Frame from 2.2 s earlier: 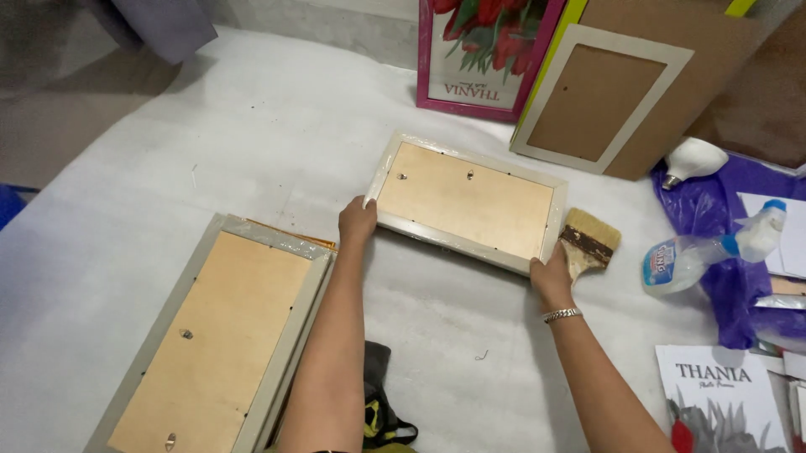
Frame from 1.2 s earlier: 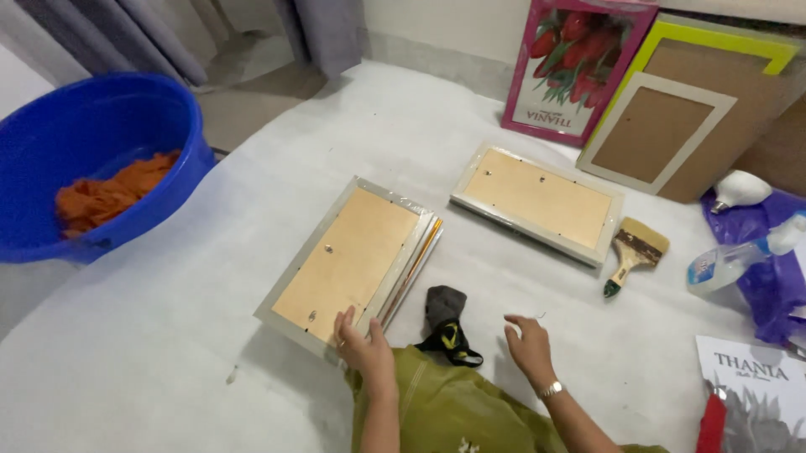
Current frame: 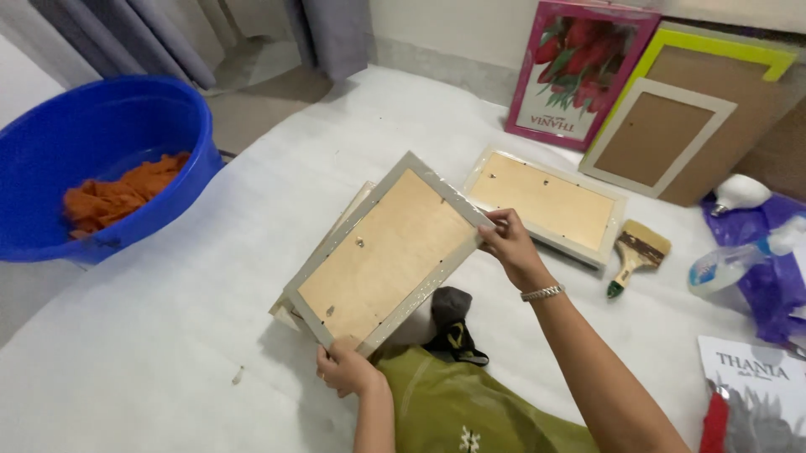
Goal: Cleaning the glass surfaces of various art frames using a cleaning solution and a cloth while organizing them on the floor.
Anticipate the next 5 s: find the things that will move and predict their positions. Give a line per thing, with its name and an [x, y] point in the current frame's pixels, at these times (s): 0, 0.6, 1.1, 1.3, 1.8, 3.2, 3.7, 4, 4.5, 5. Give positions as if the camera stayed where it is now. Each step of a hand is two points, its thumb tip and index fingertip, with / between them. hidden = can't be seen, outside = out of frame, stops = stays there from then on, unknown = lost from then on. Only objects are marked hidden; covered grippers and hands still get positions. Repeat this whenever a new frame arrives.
beige gold-trimmed frame with tulip print: [385, 255] [614, 333] [596, 343] [592, 346] [593, 347] [593, 347] [591, 341] [638, 342] [623, 349] [630, 321]
black and yellow cloth: [453, 326] [453, 326] [453, 326] [453, 326] [465, 324] [472, 279] [479, 292] stops
left hand: [330, 349]/[327, 343] [508, 324]/[502, 308] [505, 336]/[498, 313] [511, 347]/[494, 317] [498, 348]/[486, 318] [475, 310]/[487, 286] [513, 341]/[495, 314] [529, 305]/[527, 310] [511, 310]/[514, 293] [515, 303]/[516, 298]
right hand: [481, 228]/[485, 218] [743, 414]/[744, 395] [691, 425]/[696, 408] [676, 420]/[688, 412] outside [685, 410]/[686, 404] [677, 409]/[683, 414] [777, 391]/[764, 391] [737, 389]/[738, 366] [722, 388]/[721, 370]

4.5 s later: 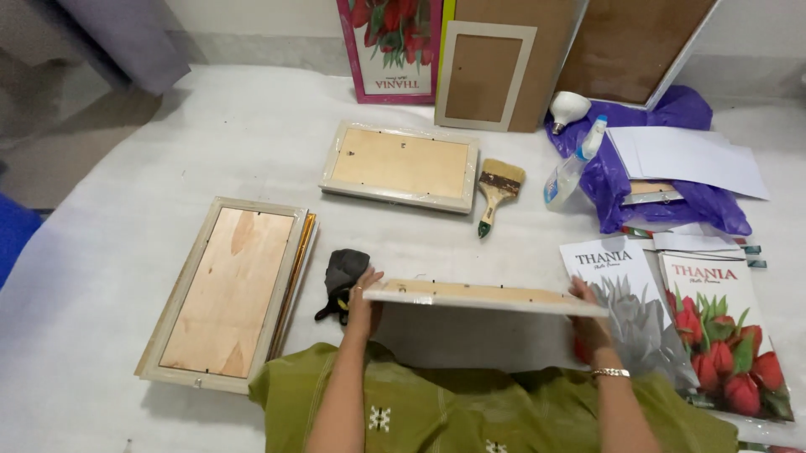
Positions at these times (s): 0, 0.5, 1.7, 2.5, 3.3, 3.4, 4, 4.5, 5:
beige gold-trimmed frame with tulip print: [482, 296] [481, 269] [469, 294] [475, 297] [466, 293] stops
black and yellow cloth: [343, 282] [343, 282] [343, 282] [346, 279] [328, 284] [328, 284] [328, 284] [336, 271] [508, 232]
left hand: [384, 289]/[383, 272] [382, 283]/[385, 277] [382, 300]/[380, 296] [370, 300]/[365, 284] [390, 290]/[366, 275] [390, 290]/[367, 274] [393, 291]/[367, 273] [387, 307]/[370, 288] [392, 289]/[366, 269]
right hand: [572, 301]/[571, 280] [562, 304]/[562, 287] [541, 320]/[555, 304] [575, 318]/[590, 312] [529, 308]/[538, 287] [529, 309]/[537, 288] [469, 226]/[480, 203] [337, 294]/[326, 270] [525, 239]/[525, 219]

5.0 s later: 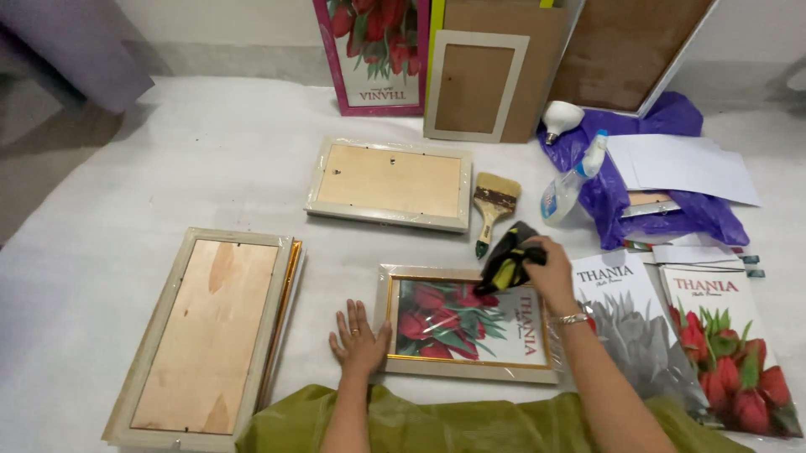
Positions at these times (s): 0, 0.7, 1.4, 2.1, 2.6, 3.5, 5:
black and yellow cloth: [509, 259] [541, 250] stops
wide wooden paintbrush: [492, 205] [494, 200] [549, 328] [563, 306] [566, 287] [414, 286] [410, 313]
left hand: [389, 325]/[358, 304] [388, 325]/[356, 303] [390, 321]/[361, 303] [388, 317]/[362, 303] [388, 316]/[364, 302] [381, 319]/[377, 303] [373, 315]/[374, 304]
right hand: [527, 266]/[526, 245] [487, 237]/[496, 219] [572, 301]/[580, 288] [558, 315]/[556, 306] [558, 288]/[565, 289] [420, 292]/[415, 278] [402, 309]/[403, 302]

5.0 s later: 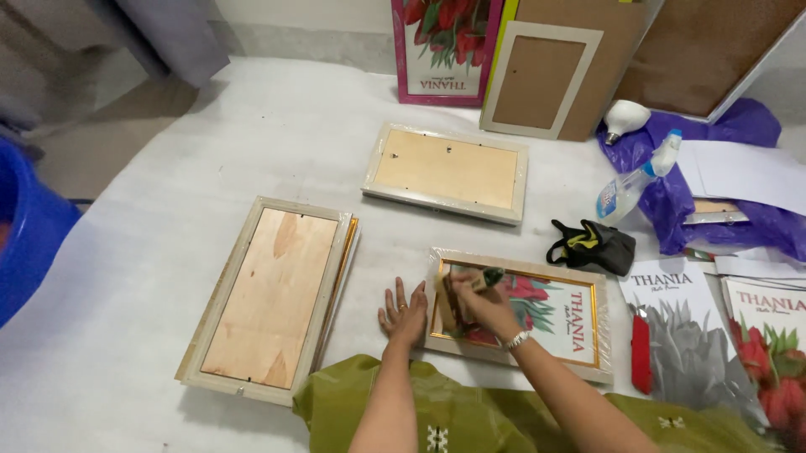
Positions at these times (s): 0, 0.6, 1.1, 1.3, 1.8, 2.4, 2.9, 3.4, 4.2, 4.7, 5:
wide wooden paintbrush: [458, 293] [461, 254] [578, 351] [613, 350] [523, 331] [441, 282] [643, 300] [441, 259] [494, 292] [559, 332] [574, 342]
right hand: [455, 286]/[454, 280] [452, 246]/[455, 240] [574, 350]/[568, 340] [593, 345]/[595, 341] [523, 327]/[526, 320] [436, 279]/[438, 269] [622, 290]/[627, 287] [439, 250]/[439, 245] [488, 293]/[489, 277] [564, 327]/[562, 316] [560, 334]/[562, 329]

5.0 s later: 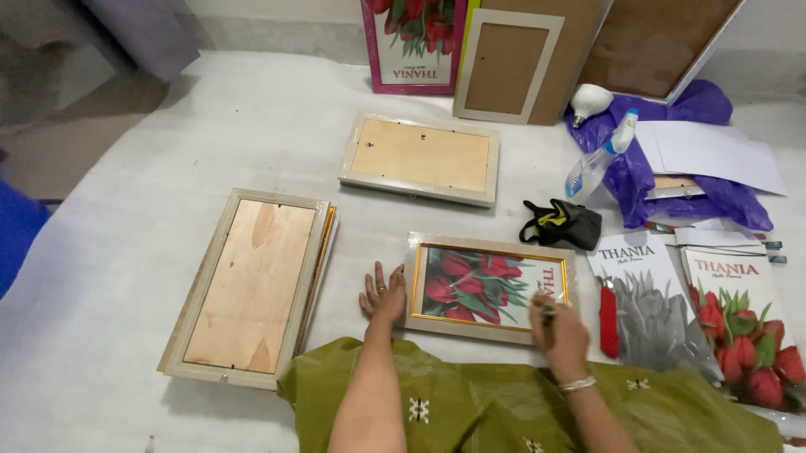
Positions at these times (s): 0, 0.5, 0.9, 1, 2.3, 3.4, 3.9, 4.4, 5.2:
wide wooden paintbrush: [545, 313] [463, 313] [614, 312] [597, 315] [434, 242] [538, 227] [569, 240] [582, 251] [476, 252]
left hand: [401, 274]/[399, 266] [397, 269]/[396, 264] [397, 262]/[390, 266] [389, 264]/[386, 266] [340, 279]/[350, 278] [345, 277]/[356, 277] stops
right hand: [532, 306]/[534, 302] [463, 306]/[464, 293] [593, 316]/[598, 316] [580, 318]/[583, 309] [425, 244]/[427, 238] [517, 230]/[526, 231] [563, 251]/[557, 239] [575, 258]/[572, 248] [482, 259]/[484, 245]

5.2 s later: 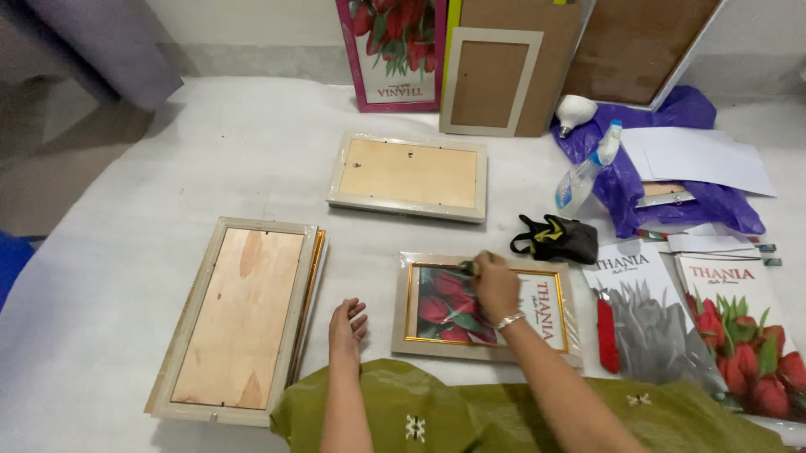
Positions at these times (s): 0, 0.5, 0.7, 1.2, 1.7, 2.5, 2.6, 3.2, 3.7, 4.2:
wide wooden paintbrush: [470, 269] [493, 283] [607, 297] [395, 300] [598, 325] [510, 336] [564, 339] [407, 320] [589, 304] [396, 284]
right hand: [476, 276]/[477, 262] [489, 278]/[491, 270] [587, 292]/[597, 293] [392, 296]/[390, 289] [580, 324]/[585, 322] [532, 321]/[518, 315] [568, 336]/[562, 325] [398, 319]/[397, 310] [572, 296]/[581, 291] [390, 280]/[389, 272]

